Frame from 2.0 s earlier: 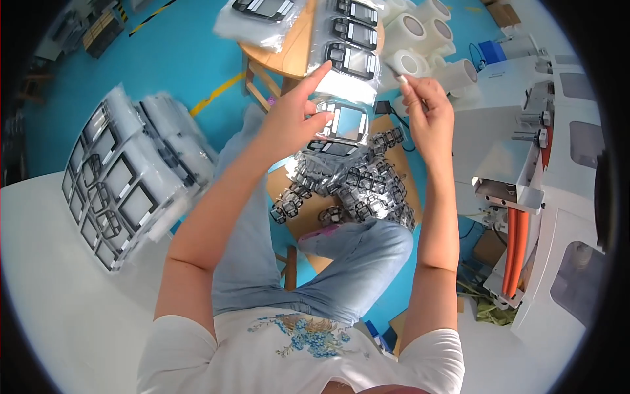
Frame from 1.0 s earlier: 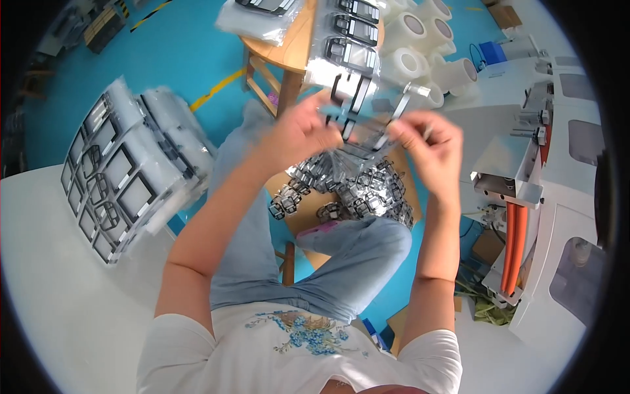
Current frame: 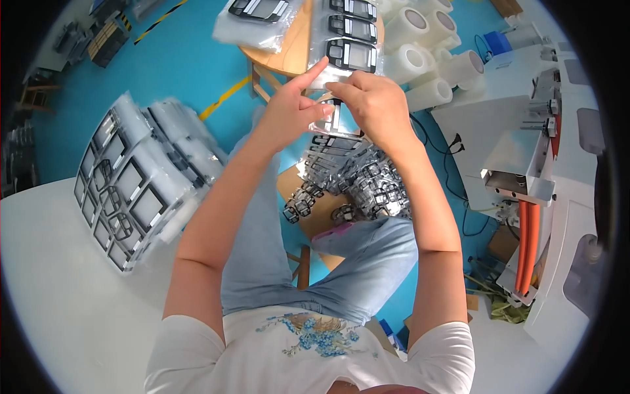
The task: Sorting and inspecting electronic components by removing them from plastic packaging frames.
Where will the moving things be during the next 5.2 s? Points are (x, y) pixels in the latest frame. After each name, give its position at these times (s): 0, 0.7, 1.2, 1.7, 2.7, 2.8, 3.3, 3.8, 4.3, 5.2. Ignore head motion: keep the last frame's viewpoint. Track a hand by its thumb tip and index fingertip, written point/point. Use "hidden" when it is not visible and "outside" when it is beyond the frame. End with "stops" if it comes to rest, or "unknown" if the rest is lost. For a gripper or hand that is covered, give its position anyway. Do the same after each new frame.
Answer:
long clear film strip with black printed panels: (339, 120) (340, 120) (332, 118) (359, 124) (343, 126) (342, 126) (368, 128) (352, 124) (346, 125) (360, 134)
small utility knife: hidden hidden hidden (418, 142) hidden hidden (425, 146) (412, 13) hidden hidden
left hand: (333, 110)/(322, 64) (329, 112)/(319, 61) (331, 113)/(320, 64) (328, 117)/(329, 72) (331, 111)/(322, 67) (331, 110)/(322, 67) (343, 138)/(348, 104) (336, 115)/(322, 68) (330, 115)/(320, 69) (342, 117)/(328, 75)
right hand: (350, 101)/(337, 89) (374, 103)/(371, 94) (345, 100)/(340, 93) (386, 139)/(392, 133) (353, 98)/(342, 87) (352, 98)/(337, 86) (393, 142)/(400, 133) (388, 10)/(392, 15) (362, 100)/(352, 86) (410, 4)/(408, 16)

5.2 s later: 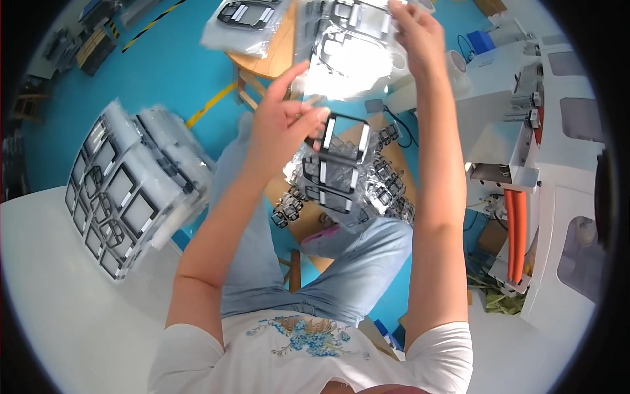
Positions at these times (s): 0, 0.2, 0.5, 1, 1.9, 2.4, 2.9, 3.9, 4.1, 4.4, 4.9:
long clear film strip with black printed panels: (343, 133) (326, 122) (322, 121) (331, 128) (325, 119) (329, 126) (397, 116) (324, 122) (333, 126) (373, 100) (332, 121)
small utility knife: hidden (382, 14) (331, 89) (397, 114) (365, 78) (379, 108) hidden hidden (394, 113) (468, 74) (403, 34)
left hand: (324, 117)/(309, 78) (312, 106)/(304, 65) (312, 113)/(305, 65) (317, 118)/(309, 67) (316, 113)/(305, 65) (314, 117)/(304, 68) (344, 165)/(348, 136) (315, 116)/(302, 69) (313, 121)/(303, 70) (329, 152)/(333, 123) (309, 110)/(307, 71)
right hand: (388, 6)/(387, 17) (368, 25)/(372, 26) (347, 97)/(338, 85) (388, 132)/(391, 119) (373, 84)/(364, 71) (390, 114)/(387, 108) (458, 28)/(445, 23) (354, 105)/(345, 96) (391, 128)/(396, 117) (419, 68)/(415, 65) (393, 40)/(385, 39)

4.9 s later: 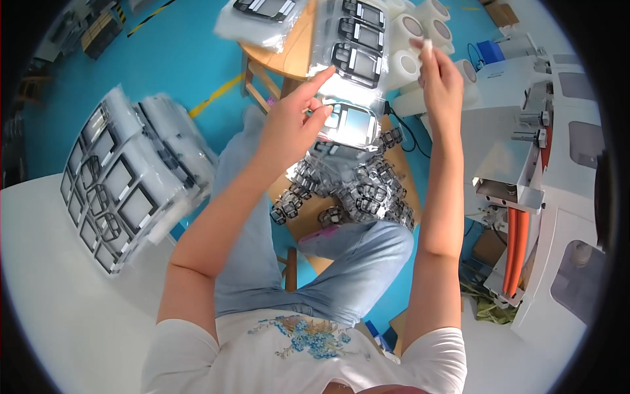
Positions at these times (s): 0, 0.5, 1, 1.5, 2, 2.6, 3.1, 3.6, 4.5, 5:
long clear film strip with black printed panels: (348, 125) (349, 127) (371, 138) (346, 123) (343, 127) (358, 155) (345, 133) (359, 125) (341, 127) (400, 106)
small utility knife: (427, 43) (430, 92) (427, 158) (418, 32) (421, 78) (417, 161) (396, 149) (412, 17) (456, 56) (488, 95)
left hand: (326, 112)/(326, 72) (335, 117)/(331, 70) (337, 131)/(337, 85) (333, 113)/(323, 68) (330, 116)/(321, 69) (330, 125)/(324, 79) (326, 119)/(328, 119) (336, 115)/(322, 82) (329, 122)/(328, 66) (354, 166)/(351, 123)
right hand: (417, 49)/(408, 46) (356, 103)/(349, 92) (395, 151)/(400, 140) (399, 27)/(398, 32) (361, 104)/(353, 93) (386, 159)/(389, 145) (369, 158)/(367, 142) (394, 12)/(399, 17) (387, 116)/(384, 109) (442, 79)/(436, 79)

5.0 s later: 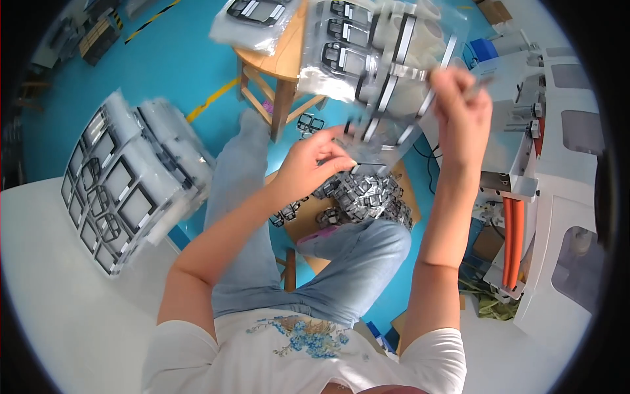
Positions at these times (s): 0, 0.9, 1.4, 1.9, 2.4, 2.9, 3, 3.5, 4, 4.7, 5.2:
long clear film strip with black printed panels: (392, 103) (345, 128) (358, 133) (348, 126) (338, 126) (351, 138) (368, 129) (343, 127) (345, 129) (394, 118) (344, 119)
small utility knife: (477, 89) (438, 131) (416, 152) (411, 30) (412, 74) (408, 136) (421, 151) (406, 22) (434, 45) (490, 114) (411, 31)
left hand: (349, 164)/(345, 122) (338, 120)/(329, 69) (330, 118)/(327, 76) (324, 102)/(323, 66) (326, 121)/(325, 67) (330, 131)/(331, 73) (342, 144)/(341, 97) (333, 115)/(316, 68) (334, 118)/(324, 69) (344, 175)/(350, 150) (332, 115)/(318, 68)
right hand: (432, 75)/(426, 76) (353, 105)/(340, 91) (383, 154)/(386, 147) (385, 20)/(395, 25) (361, 107)/(353, 95) (387, 150)/(392, 129) (390, 150)/(393, 143) (379, 20)/(390, 22) (355, 104)/(348, 93) (441, 103)/(438, 105) (400, 40)/(396, 39)

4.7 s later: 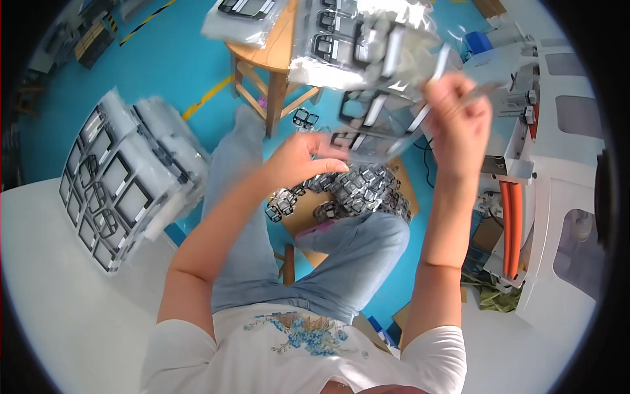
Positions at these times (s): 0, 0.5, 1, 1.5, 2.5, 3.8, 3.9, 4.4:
long clear film strip with black printed panels: (384, 103) (336, 108) (335, 113) (351, 120) (335, 115) (519, 369) (524, 363) (537, 343)
small utility knife: (479, 93) (400, 21) (399, 70) (392, 135) hidden hidden hidden hidden
left hand: (337, 163)/(343, 139) (323, 104)/(308, 59) (323, 109)/(314, 63) (327, 118)/(315, 67) (325, 100)/(311, 57) unknown
right hand: (429, 84)/(427, 87) (389, 29)/(386, 29) (345, 89)/(339, 78) (371, 138)/(379, 126) (344, 90)/(337, 80) unknown

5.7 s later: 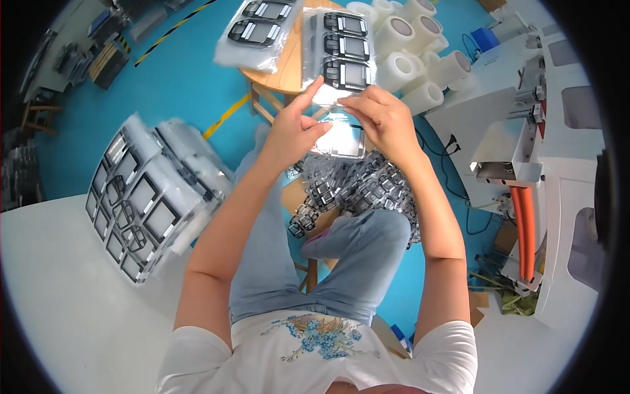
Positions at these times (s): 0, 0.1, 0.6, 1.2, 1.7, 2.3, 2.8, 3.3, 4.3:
long clear film strip with black printed panels: (339, 138) (338, 141) (357, 150) (347, 140) (344, 140) (362, 133) (353, 139) (348, 137) (372, 135)
small utility knife: hidden hidden (396, 159) (406, 35) (414, 72) (421, 139) (410, 26) (412, 22) (418, 14)
left hand: (328, 129)/(316, 83) (329, 127)/(316, 82) (338, 144)/(321, 97) (330, 126)/(310, 89) (334, 126)/(315, 86) (338, 155)/(336, 117) (337, 126)/(316, 85) (339, 125)/(321, 85) (350, 137)/(331, 95)
right hand: (350, 111)/(344, 103) (345, 116)/(336, 105) (371, 165)/(376, 155) (384, 30)/(389, 34) (356, 112)/(348, 100) (388, 140)/(394, 139) (389, 30)/(400, 25) (358, 114)/(348, 101) (390, 6)/(388, 14)

